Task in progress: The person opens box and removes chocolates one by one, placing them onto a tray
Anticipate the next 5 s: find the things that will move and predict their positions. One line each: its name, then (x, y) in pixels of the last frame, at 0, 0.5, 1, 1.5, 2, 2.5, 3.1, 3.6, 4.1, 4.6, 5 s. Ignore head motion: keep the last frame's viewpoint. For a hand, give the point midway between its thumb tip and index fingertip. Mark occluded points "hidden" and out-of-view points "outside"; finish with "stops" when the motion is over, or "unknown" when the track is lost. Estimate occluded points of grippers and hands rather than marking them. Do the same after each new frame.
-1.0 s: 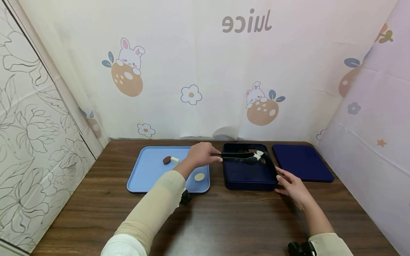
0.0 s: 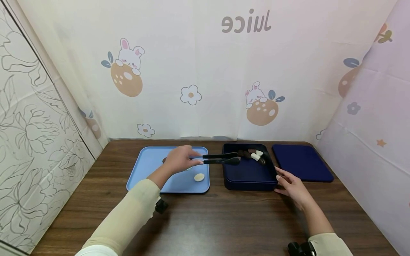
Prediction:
black tongs: (216, 159) (200, 159) (183, 161) (166, 164) (155, 171) (154, 175) (157, 171) (170, 169) (184, 168) (196, 165) (209, 163)
brown heart-shaped chocolate: (236, 157) (220, 157) (202, 157) (185, 157) (175, 164) (175, 170) stops
left hand: (208, 161) (192, 163) (176, 166) (158, 169) (147, 177) (146, 180) (150, 177) (163, 175) (178, 172) (191, 170) (203, 168)

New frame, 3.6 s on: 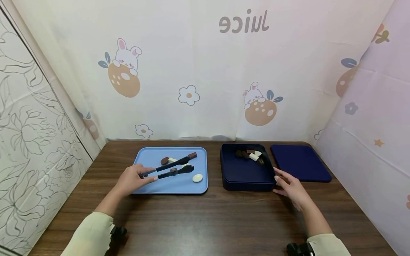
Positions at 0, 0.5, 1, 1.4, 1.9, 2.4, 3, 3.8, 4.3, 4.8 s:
black tongs: (168, 170) (182, 169) (194, 166) (208, 164) (220, 163) (228, 157) (230, 153) (234, 155) (236, 159) (235, 159)
left hand: (161, 176) (176, 173) (189, 170) (201, 168) (215, 166) (224, 160) (229, 158) (233, 161) stops

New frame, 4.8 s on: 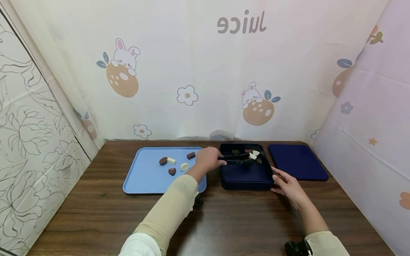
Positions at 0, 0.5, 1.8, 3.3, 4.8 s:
black tongs: (233, 159) (233, 158) (216, 157) (176, 169) (164, 183)
dark oval chocolate: (247, 159) (248, 158) (235, 152) (195, 163) (183, 179)
left hand: (232, 161) (230, 161) (212, 160) (171, 175) (159, 187)

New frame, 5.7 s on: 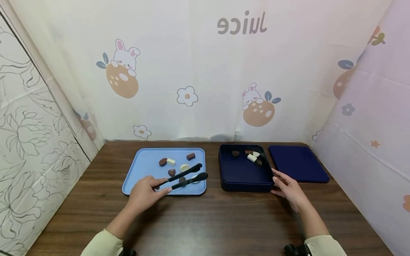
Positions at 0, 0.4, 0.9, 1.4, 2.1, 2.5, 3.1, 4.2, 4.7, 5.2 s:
black tongs: (180, 181) (194, 180) (211, 177) (223, 171) (235, 159) stops
left hand: (175, 186) (190, 186) (207, 181) (218, 174) (232, 163) (235, 162) (237, 163) (234, 165) stops

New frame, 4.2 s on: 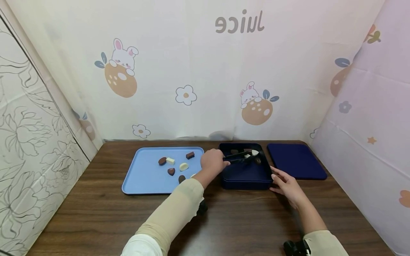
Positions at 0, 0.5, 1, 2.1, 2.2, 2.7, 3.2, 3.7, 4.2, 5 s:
black tongs: (235, 158) (234, 159) (236, 158) (234, 158) (233, 159) (229, 161) (216, 160) (200, 159) (183, 159) (157, 158)
white rectangular chocolate: (247, 156) (246, 157) (246, 157) (248, 155) (248, 155) (246, 157) (234, 154) (217, 150) (198, 149) (171, 146)
left hand: (233, 164) (231, 163) (233, 164) (231, 163) (230, 163) (225, 166) (212, 166) (195, 165) (178, 167) (152, 168)

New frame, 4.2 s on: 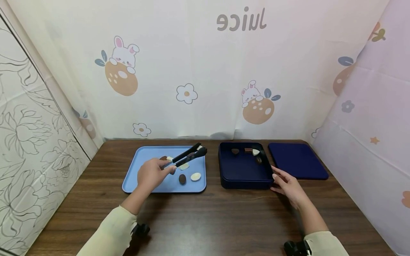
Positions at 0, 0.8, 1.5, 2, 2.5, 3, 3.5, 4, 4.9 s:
black tongs: (183, 158) (157, 157) (142, 163) (141, 165) (141, 164) (148, 162) (166, 164) (182, 166) (212, 170)
white rectangular chocolate: (199, 148) (171, 145) (154, 151) (153, 154) stops
left hand: (179, 166) (153, 167) (138, 172) (136, 175) (136, 175) (142, 173) (160, 173) (177, 175) (208, 175)

